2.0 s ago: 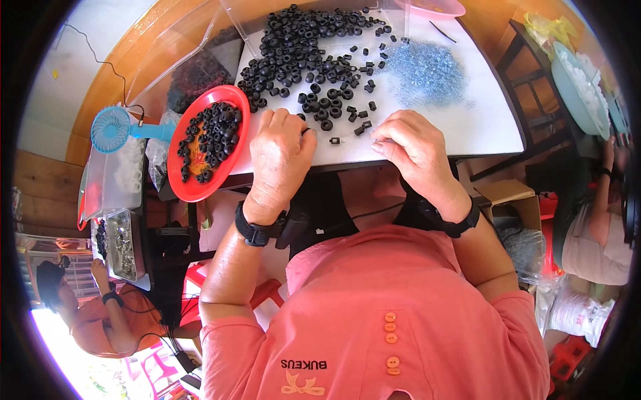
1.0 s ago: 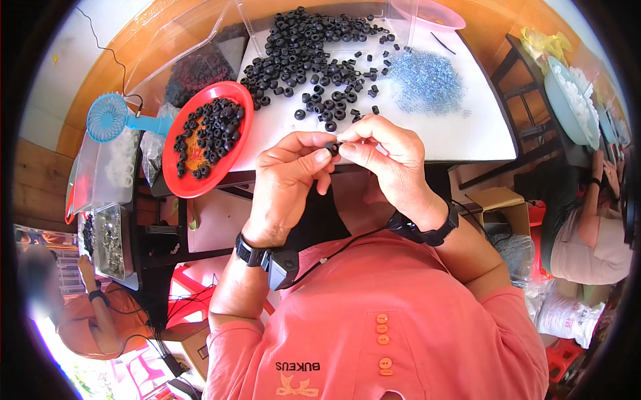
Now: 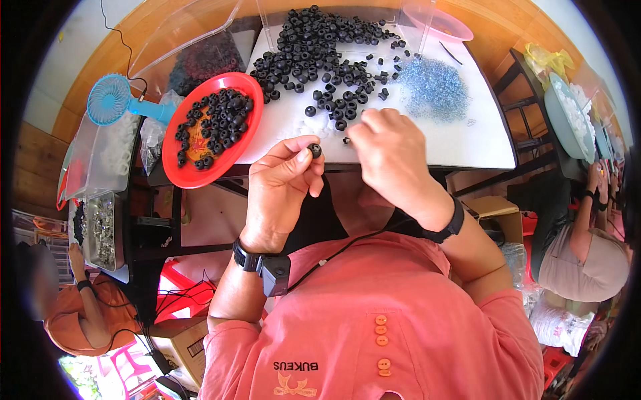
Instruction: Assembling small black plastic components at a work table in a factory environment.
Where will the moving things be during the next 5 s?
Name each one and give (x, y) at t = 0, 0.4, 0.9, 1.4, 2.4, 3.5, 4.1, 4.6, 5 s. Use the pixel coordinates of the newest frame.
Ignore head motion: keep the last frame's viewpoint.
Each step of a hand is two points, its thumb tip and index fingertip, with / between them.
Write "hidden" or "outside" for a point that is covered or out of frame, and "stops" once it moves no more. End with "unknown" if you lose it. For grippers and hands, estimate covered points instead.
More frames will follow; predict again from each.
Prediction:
round black plastic bead: (314, 150) (315, 146) (335, 99) (333, 114) (350, 138) (349, 140) (351, 141) (363, 144) (356, 145)
small black cylindrical insert: (347, 141) (340, 153) (329, 172) (335, 180) hidden hidden hidden hidden hidden
left hand: (305, 149)/(317, 142) (305, 146)/(317, 136) (323, 102)/(333, 92) (324, 116)/(333, 104) (348, 140)/(351, 133) (345, 141)/(348, 134) (347, 142)/(350, 137) (351, 140)/(359, 135) (350, 141)/(356, 139)
right hand: (361, 145)/(360, 138) (341, 152)/(343, 147) (336, 175)/(335, 165) (340, 182)/(349, 174) (357, 134)/(366, 132) (363, 146)/(369, 138) (363, 142)/(367, 137) (375, 139)/(375, 134) (369, 145)/(370, 139)

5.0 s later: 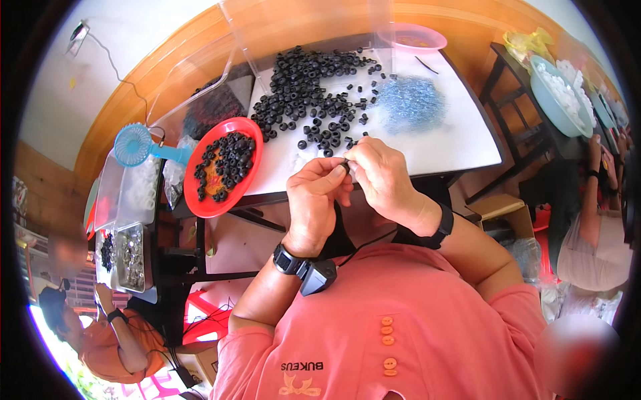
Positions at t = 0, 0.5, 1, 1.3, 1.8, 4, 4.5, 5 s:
round black plastic bead: (345, 167) (355, 170) (361, 179) (348, 187) (335, 202) hidden (287, 157) hidden
left hand: (339, 165)/(346, 162) (346, 168)/(352, 164) (354, 181)/(362, 189) (342, 190)/(350, 197) (331, 201)/(338, 209) (337, 179)/(336, 173) (294, 163)/(284, 163) (174, 180)/(168, 181)
right hand: (356, 166)/(354, 161) (354, 179)/(355, 166) (358, 188)/(364, 177) (346, 196)/(353, 186) (331, 208)/(344, 204) (344, 168)/(348, 167) (356, 163)/(358, 163) (349, 171)/(351, 171)

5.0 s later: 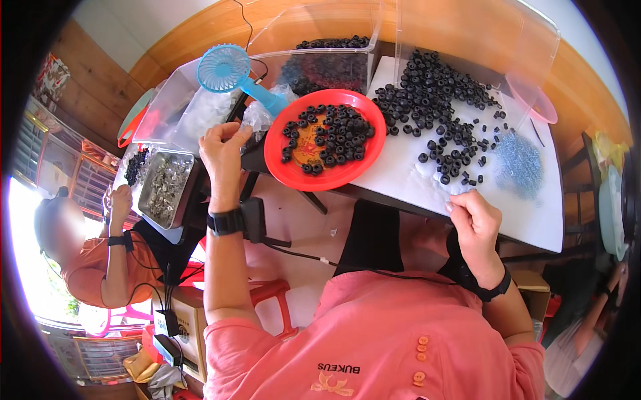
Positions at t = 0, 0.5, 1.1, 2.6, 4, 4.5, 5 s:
blue portable fan: (237, 78) (237, 78) (240, 76) (250, 74) (245, 73) (249, 73) (253, 72)
left hand: (252, 128)/(242, 126) (270, 96)/(266, 89) (271, 94)/(262, 91) (271, 97)/(264, 86) (270, 94)/(263, 84) (253, 121)/(232, 116) (263, 139)/(252, 122)
right hand: (451, 203)/(454, 204) (412, 212)/(413, 209) (414, 209)/(417, 205) (412, 212)/(414, 209) (411, 216)/(415, 214) (403, 212)/(409, 203) (244, 43)/(221, 20)

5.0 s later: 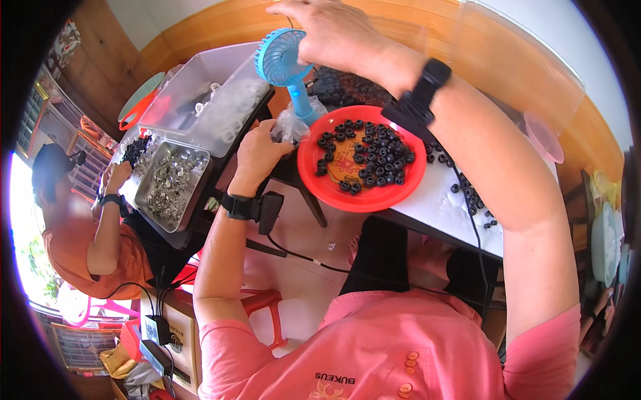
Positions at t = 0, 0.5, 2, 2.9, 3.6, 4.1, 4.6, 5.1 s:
blue portable fan: (289, 72) (309, 72) (305, 72) (294, 76) (300, 73) stops
crumpled clear plastic bag: (291, 124) (285, 121) (301, 116) (313, 107) (315, 113) stops
left hand: (290, 145)/(278, 125) (270, 132)/(264, 111) (301, 100)/(300, 93) (295, 118)/(301, 93) (289, 119)/(298, 98) (279, 112)/(284, 88) (421, 213)/(423, 206) (431, 187)/(430, 181)
right hand: (304, 39)/(280, 7) (320, 59)/(289, 42) (319, 70)/(295, 49) (303, 65)/(280, 32) (372, 88)/(363, 59) (496, 221)/(496, 204) (496, 253)/(498, 246) (504, 257)/(506, 252)

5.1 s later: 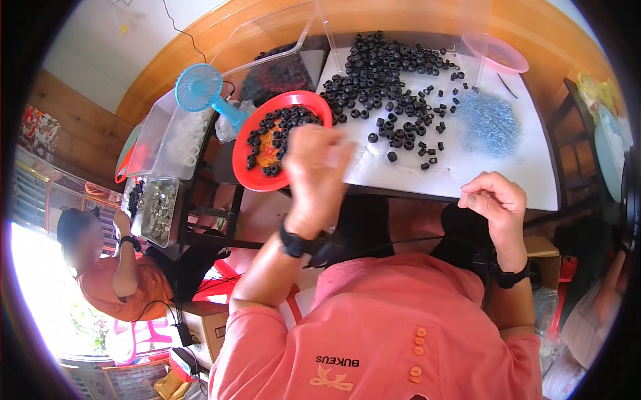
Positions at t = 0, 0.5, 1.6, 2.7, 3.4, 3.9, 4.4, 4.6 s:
left hand: (345, 146)/(339, 140) (226, 118)/(217, 109) (236, 111)/(231, 101) (233, 115)/(228, 107) (235, 118)/(225, 106) (229, 123)/(218, 109) (224, 123)/(216, 113) (231, 113)/(229, 110)

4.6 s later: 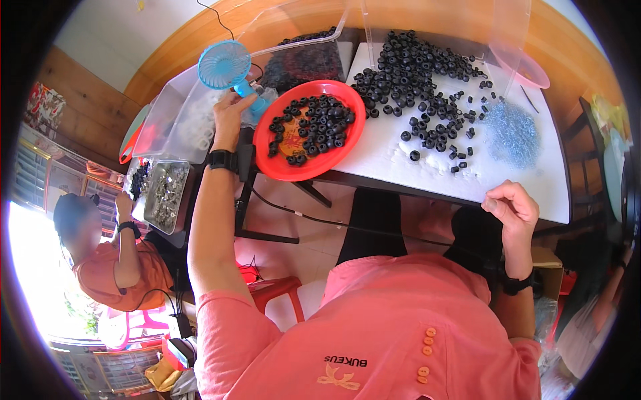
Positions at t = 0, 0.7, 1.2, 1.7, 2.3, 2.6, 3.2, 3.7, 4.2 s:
left hand: (252, 96)/(250, 93) (246, 106)/(234, 97) (404, 163)/(405, 156) (412, 157)/(411, 151) (403, 156)/(403, 148) (398, 156)/(401, 147) (400, 155)/(400, 149) (401, 160)/(405, 154) (411, 149)/(420, 142)
right hand: (488, 200)/(491, 197) (486, 202)/(489, 197) (468, 175)/(468, 174) (500, 159)/(500, 154) (495, 147)/(493, 144) (486, 142)/(483, 141) (491, 149)/(488, 145) (473, 157)/(473, 154) (471, 155)/(472, 148)

